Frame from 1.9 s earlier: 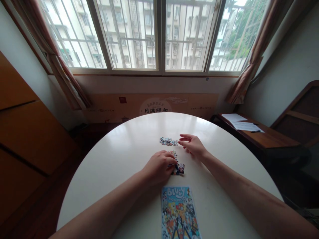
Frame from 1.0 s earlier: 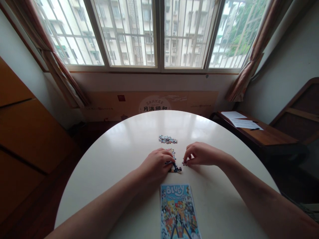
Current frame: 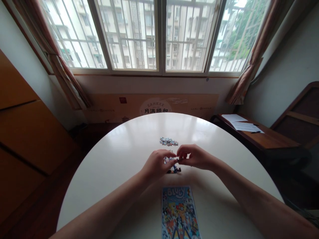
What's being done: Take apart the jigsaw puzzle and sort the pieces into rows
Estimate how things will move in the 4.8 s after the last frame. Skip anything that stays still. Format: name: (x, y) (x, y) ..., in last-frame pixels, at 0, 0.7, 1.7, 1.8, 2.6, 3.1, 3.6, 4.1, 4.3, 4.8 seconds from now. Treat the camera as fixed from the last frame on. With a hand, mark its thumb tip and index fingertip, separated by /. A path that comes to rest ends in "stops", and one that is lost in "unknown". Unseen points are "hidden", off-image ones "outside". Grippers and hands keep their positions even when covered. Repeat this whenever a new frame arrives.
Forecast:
small jigsaw piece: (177, 159) (175, 155) (169, 150) (161, 143) (159, 143) (159, 143) (159, 143) hidden hidden hidden
small jigsaw piece: hidden (178, 155) (176, 155) (178, 149) (176, 144) hidden hidden hidden hidden hidden
dark corner jigsaw piece: (179, 171) (179, 171) (179, 171) (179, 171) (179, 171) (178, 170) (183, 161) (175, 141) hidden hidden
left hand: (176, 162)/(178, 159) (175, 156)/(175, 157) (169, 149)/(169, 151) (160, 144)/(162, 145) (159, 139)/(155, 135) (175, 162)/(178, 153) (176, 166)/(179, 156) (157, 146)/(158, 149) (158, 151)/(159, 154) (160, 155)/(160, 154)
right hand: (179, 164)/(178, 159) (177, 157)/(177, 152) (176, 156)/(175, 155) (179, 152)/(177, 150) (178, 141)/(176, 135) (180, 170)/(181, 169) (183, 162)/(186, 164) (175, 140)/(175, 142) (176, 140)/(175, 141) (184, 152)/(180, 151)

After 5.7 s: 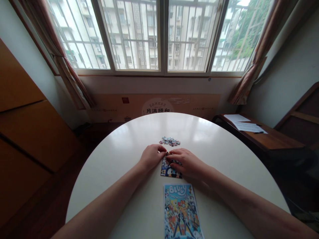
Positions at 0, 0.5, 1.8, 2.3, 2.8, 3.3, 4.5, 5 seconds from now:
partly assembled Bluey jigsaw puzzle: (170, 167) (170, 167) (177, 162) (183, 164) stops
left hand: (165, 153)/(167, 154) (164, 152)/(167, 153) (169, 148)/(172, 148) (173, 151)/(174, 149) (173, 150)/(174, 149) (171, 150)/(172, 147) (171, 150)/(172, 146) (172, 151)/(174, 149)
right hand: (171, 165)/(165, 161) (171, 165)/(164, 159) (175, 155)/(174, 140) (176, 157)/(173, 142) (176, 156)/(173, 142) (176, 156)/(173, 144) (177, 156)/(175, 144) (178, 149)/(177, 146)

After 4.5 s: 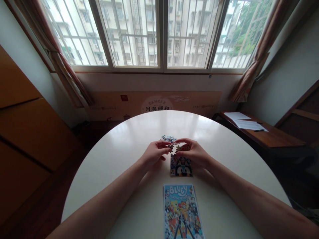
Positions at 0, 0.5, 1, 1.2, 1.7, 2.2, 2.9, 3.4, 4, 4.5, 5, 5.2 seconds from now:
small colorful jigsaw fragment: (170, 148) (171, 149) (164, 142) hidden hidden hidden hidden hidden hidden hidden hidden hidden
small jigsaw piece: hidden (176, 145) (179, 143) (179, 140) hidden hidden hidden hidden hidden hidden hidden hidden
jigsaw edge piece: hidden hidden hidden hidden hidden hidden hidden hidden (169, 158) (170, 157) (163, 144) (161, 142)
left hand: (170, 149)/(172, 145) (172, 150)/(174, 148) (166, 144)/(167, 143) (166, 147)/(168, 145) (172, 160)/(176, 159) (172, 157)/(176, 156) (170, 158)/(172, 159) (168, 158)/(169, 158) (167, 159)/(170, 158) (169, 158)/(173, 157) (162, 145)/(165, 142) (163, 149)/(166, 148)
right hand: (177, 155)/(175, 143) (178, 148)/(177, 145) (179, 144)/(179, 145) (180, 141)/(181, 141) (179, 138)/(178, 137) (185, 157)/(178, 155) (179, 163)/(174, 160) (180, 167)/(172, 160) (179, 167)/(172, 162) (179, 168)/(170, 165) (179, 168)/(170, 164) (179, 167)/(172, 163)

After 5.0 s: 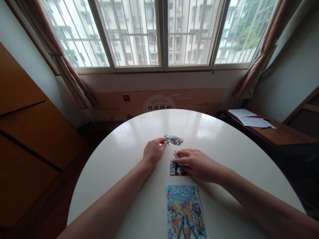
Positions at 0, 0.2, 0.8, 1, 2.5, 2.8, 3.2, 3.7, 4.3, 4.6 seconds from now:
left hand: (165, 145)/(167, 141) (166, 148)/(169, 147) (172, 160)/(174, 160) (172, 160)/(174, 161) (176, 160)/(176, 159) (171, 163)/(176, 163) (173, 162)/(176, 162) (175, 162)/(179, 160) (171, 161)/(176, 159) (171, 161)/(176, 159)
right hand: (182, 168)/(172, 163) (182, 167)/(175, 162) (184, 175)/(174, 168) (184, 175)/(174, 169) (186, 175)/(173, 163) stops

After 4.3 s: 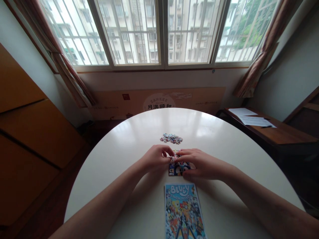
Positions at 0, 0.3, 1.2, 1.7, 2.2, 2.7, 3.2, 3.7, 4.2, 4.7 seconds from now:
jigsaw edge piece: hidden hidden (174, 157) (175, 154) (178, 155) (173, 146) (162, 142) stops
left hand: (170, 159)/(174, 158) (170, 159)/(174, 158) (173, 156)/(176, 158) (173, 154)/(177, 154) (177, 154)/(180, 156) (170, 147)/(173, 147) (156, 142)/(159, 135) (166, 155)/(166, 156) (167, 156)/(166, 158) (167, 157)/(168, 155)
right hand: (185, 175)/(172, 163) (185, 175)/(173, 163) (182, 159)/(178, 148) (178, 158)/(175, 153) (179, 159)/(181, 159) (177, 161)/(179, 160) (180, 158)/(180, 159) (179, 163)/(176, 163) (177, 167)/(170, 162) (178, 168)/(169, 163)

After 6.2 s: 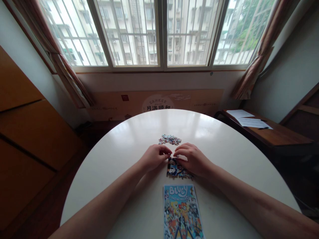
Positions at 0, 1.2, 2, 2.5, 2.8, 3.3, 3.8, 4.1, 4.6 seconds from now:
dark blue jigsaw piece: (169, 157) (169, 154) (163, 143) hidden hidden hidden hidden hidden hidden
blue jigsaw piece: hidden hidden hidden hidden (174, 160) (175, 158) (179, 148) (178, 142) hidden
left hand: (169, 156)/(173, 155) (169, 154)/(171, 151) (161, 143)/(163, 142) (166, 154)/(173, 155) (170, 160)/(173, 159) (172, 161)/(174, 156) (173, 162)/(172, 161) (173, 162)/(172, 162) (173, 164)/(178, 166)
right hand: (177, 159)/(173, 158) (176, 164)/(169, 167) (176, 165)/(167, 166) (179, 162)/(176, 159) (177, 161)/(175, 161) (178, 156)/(176, 158) (180, 147)/(180, 149) (186, 143)/(182, 138) (184, 157)/(173, 159)

